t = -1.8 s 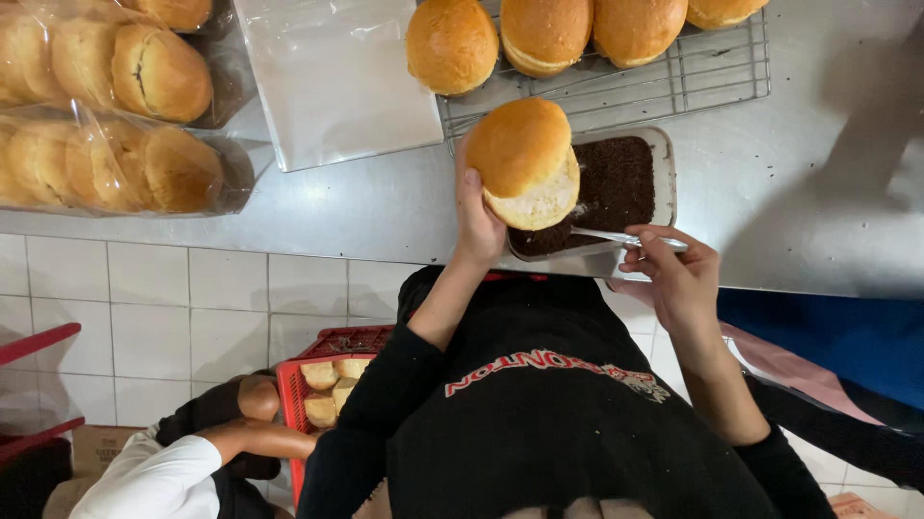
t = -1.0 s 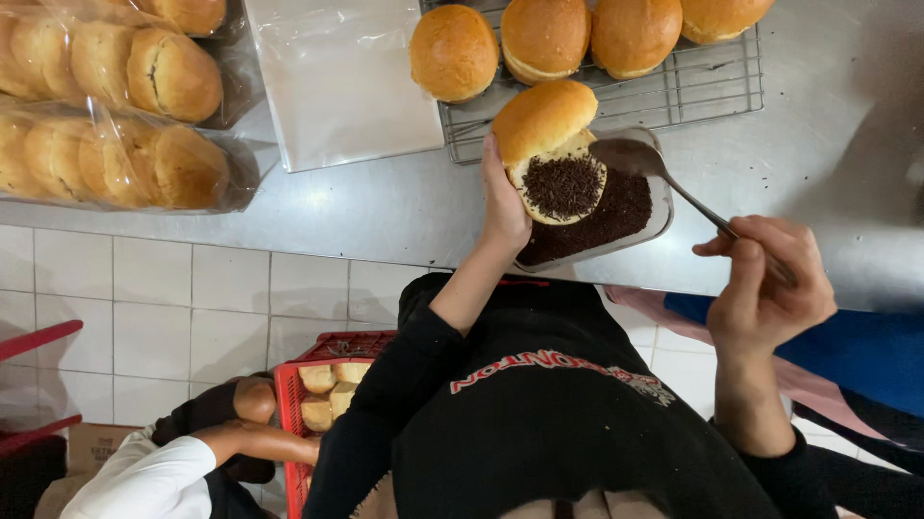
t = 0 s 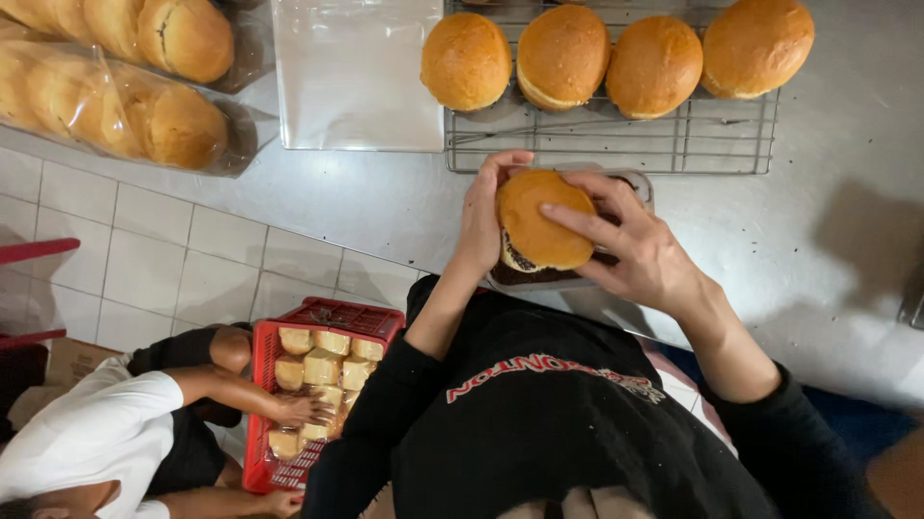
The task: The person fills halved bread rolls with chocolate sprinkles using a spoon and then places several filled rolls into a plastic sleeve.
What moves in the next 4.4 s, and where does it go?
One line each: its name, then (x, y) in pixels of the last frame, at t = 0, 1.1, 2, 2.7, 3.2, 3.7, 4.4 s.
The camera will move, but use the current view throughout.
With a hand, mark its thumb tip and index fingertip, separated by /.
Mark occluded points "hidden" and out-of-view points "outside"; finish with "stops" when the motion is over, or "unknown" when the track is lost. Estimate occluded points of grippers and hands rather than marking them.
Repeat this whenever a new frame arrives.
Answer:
metal spoon: hidden (619, 250) (619, 250) (619, 250) (645, 204) (613, 173) (657, 209)
plastic tub of chocolate sprinkles: (575, 231) (575, 231) (575, 231) (584, 216) (599, 192) stops
wire cooling rack: (614, 94) (623, 27) (649, 43) stops
halved golden bread roll: (546, 219) outside stops
halved golden bread roll: hidden outside outside (484, 132) (571, 109) (522, 101) (560, 120)
left hand: (485, 174)/(530, 162) (467, 132)/(467, 119) (483, 80)/(482, 41) (456, 173)/(460, 77) (564, 139)/(545, 61) (527, 121)/(489, 66) (568, 158)/(525, 80)
right hand: (562, 261)/(550, 215) (804, 86)/(784, 85) outside (662, 207)/(664, 201) (685, 222)/(701, 204) (619, 186)/(629, 171) (708, 243)/(697, 236)

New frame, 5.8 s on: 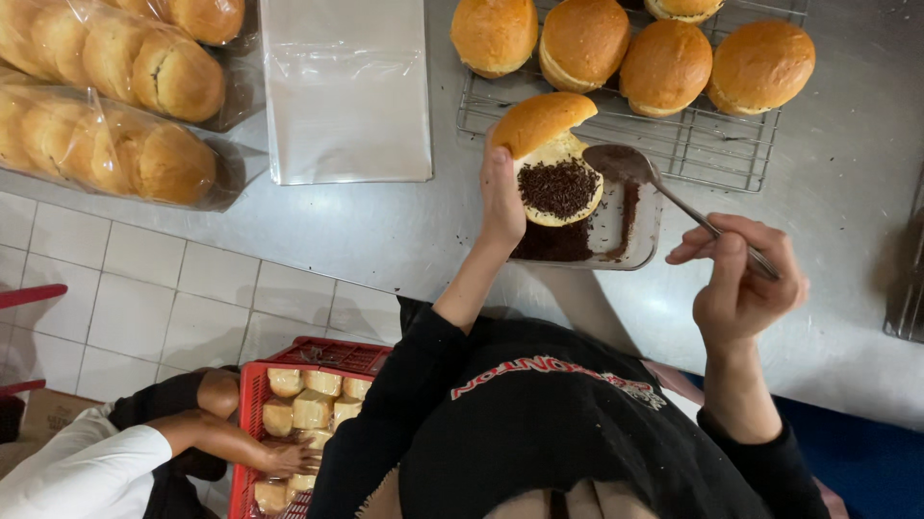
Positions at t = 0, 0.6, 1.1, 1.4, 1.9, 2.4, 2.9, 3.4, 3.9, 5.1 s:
metal spoon: (679, 202) (654, 220) (629, 117) (629, 117) (629, 117) (629, 117) (599, 173) (636, 174) (582, 219) (649, 206)
halved golden bread roll: (549, 159) (575, 178) (542, 197) (622, 178) outside stops
halved golden bread roll: hidden hidden hidden hidden outside outside (495, 140) (543, 146) (532, 147) (561, 163)
left hand: (502, 160)/(521, 126) (590, 207)/(565, 141) (470, 146)/(534, 135) (529, 151)/(581, 144) (551, 125)/(573, 123) (594, 121)/(565, 51) (486, 172)/(473, 123) (525, 173)/(500, 116) (493, 156)/(502, 117) (509, 153)/(554, 147)
right hand: (733, 237)/(707, 231) (685, 230)/(705, 205) (558, 257)/(557, 202) (637, 222)/(656, 135) unknown

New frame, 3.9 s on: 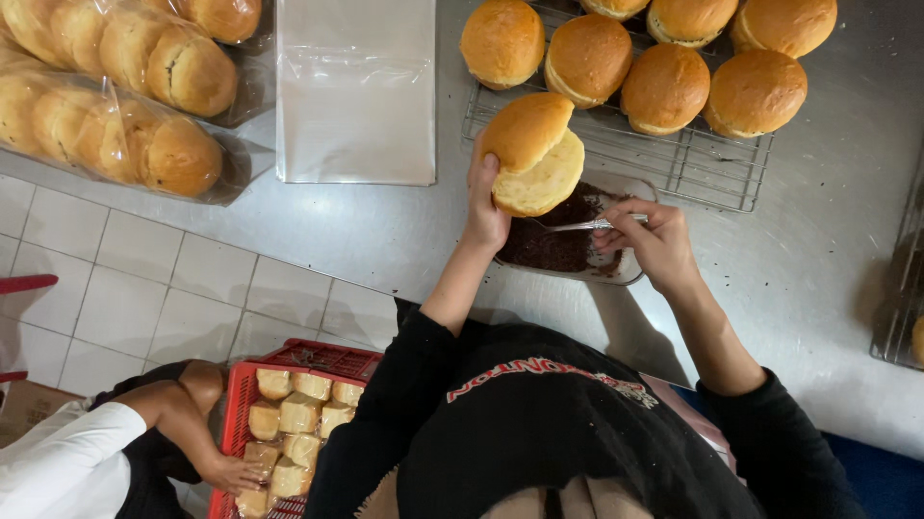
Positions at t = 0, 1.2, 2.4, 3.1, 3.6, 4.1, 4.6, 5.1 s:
metal spoon: (577, 226) (643, 215) (651, 232) (651, 232) (651, 232) (647, 234) (593, 254) (705, 218)
halved golden bread roll: (531, 153) (558, 170) (656, 125) outside stops
halved golden bread roll: outside outside outside outside (615, 119) (522, 157) (529, 163) (524, 156)
left hand: (493, 160)/(503, 122) (509, 158)/(553, 154) (541, 129)/(586, 131) (557, 95)/(585, 96) (588, 88)/(589, 25) (489, 170)/(517, 133) (509, 188)/(495, 130) (491, 170)/(498, 128)
right hand: (615, 219)/(605, 225) (710, 232)/(692, 233) (661, 177)/(692, 93) unknown

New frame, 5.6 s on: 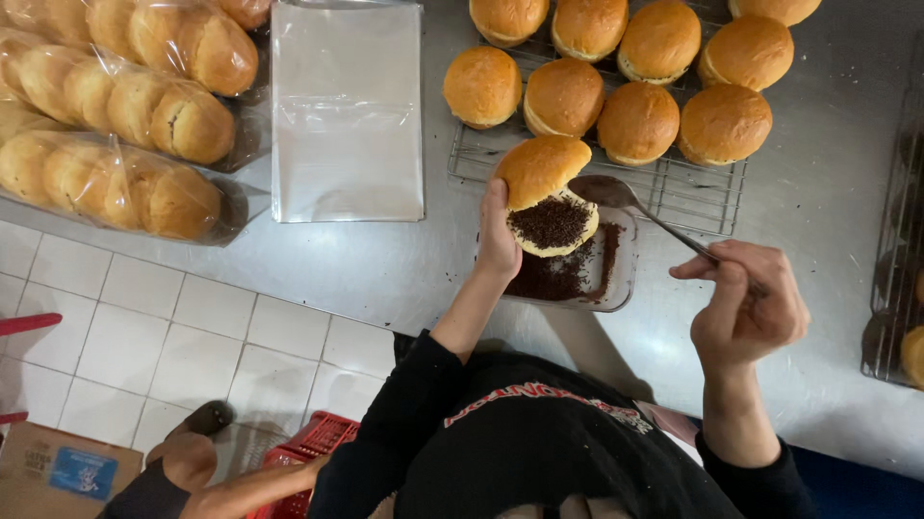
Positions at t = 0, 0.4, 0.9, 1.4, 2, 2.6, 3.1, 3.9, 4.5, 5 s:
metal spoon: (664, 226) (641, 242) (638, 263) (638, 263) (638, 263) (638, 263) (638, 263) (582, 275) (621, 236) (636, 247)
halved golden bread roll: (547, 193) (557, 221) (563, 226) (559, 239) outside outside stops
halved golden bread roll: outside outside outside outside outside outside (500, 190) (503, 205) (515, 195) (559, 227)
left hand: (499, 191)/(519, 159) (520, 207)/(545, 174) (569, 236)/(563, 186) (504, 193)/(558, 200) (584, 247)/(594, 210) (535, 157)/(501, 88) (473, 213)/(469, 159) (469, 216)/(473, 173) (463, 200)/(488, 171) (534, 221)/(549, 193)
right hand: (742, 265)/(714, 264) (695, 260)/(673, 257) (628, 266)/(676, 208) (570, 276)/(570, 207) outside outside (664, 294)/(662, 275) (625, 272)/(612, 274) (681, 254)/(663, 252) (686, 262)/(668, 261)

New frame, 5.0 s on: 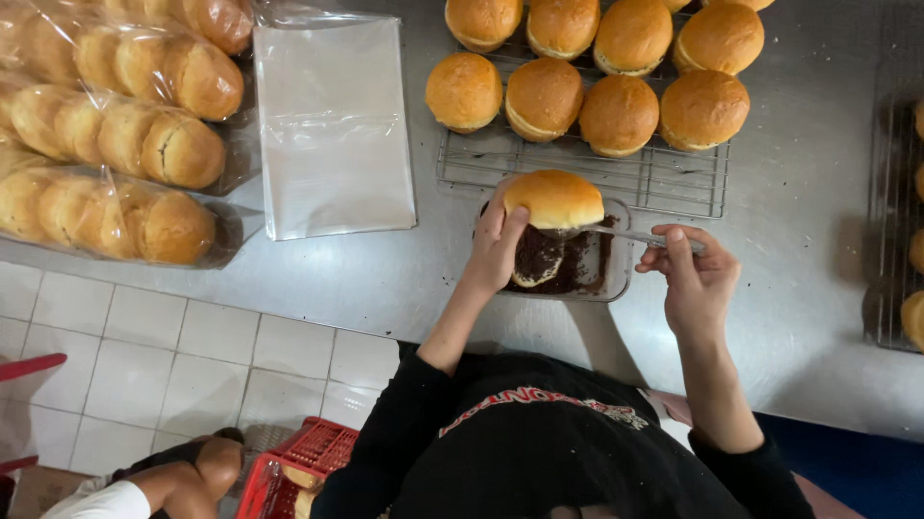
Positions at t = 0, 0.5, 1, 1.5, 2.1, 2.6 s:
metal spoon: (627, 234) (631, 257) (631, 257) (631, 257) (631, 257) (614, 268)
halved golden bread roll: (549, 219) (545, 222) (584, 31) outside hidden hidden
halved golden bread roll: outside outside outside outside (492, 218) (495, 220)
left hand: (524, 214)/(537, 186) (531, 218)/(537, 185) (513, 195)/(550, 186) (535, 175)/(567, 175) (448, 191)/(444, 131) (445, 218)/(470, 189)
right hand: (677, 244)/(659, 245) (565, 256)/(564, 196) (578, 78)/outside outside (691, 223)/(705, 174) (657, 282)/(639, 274)

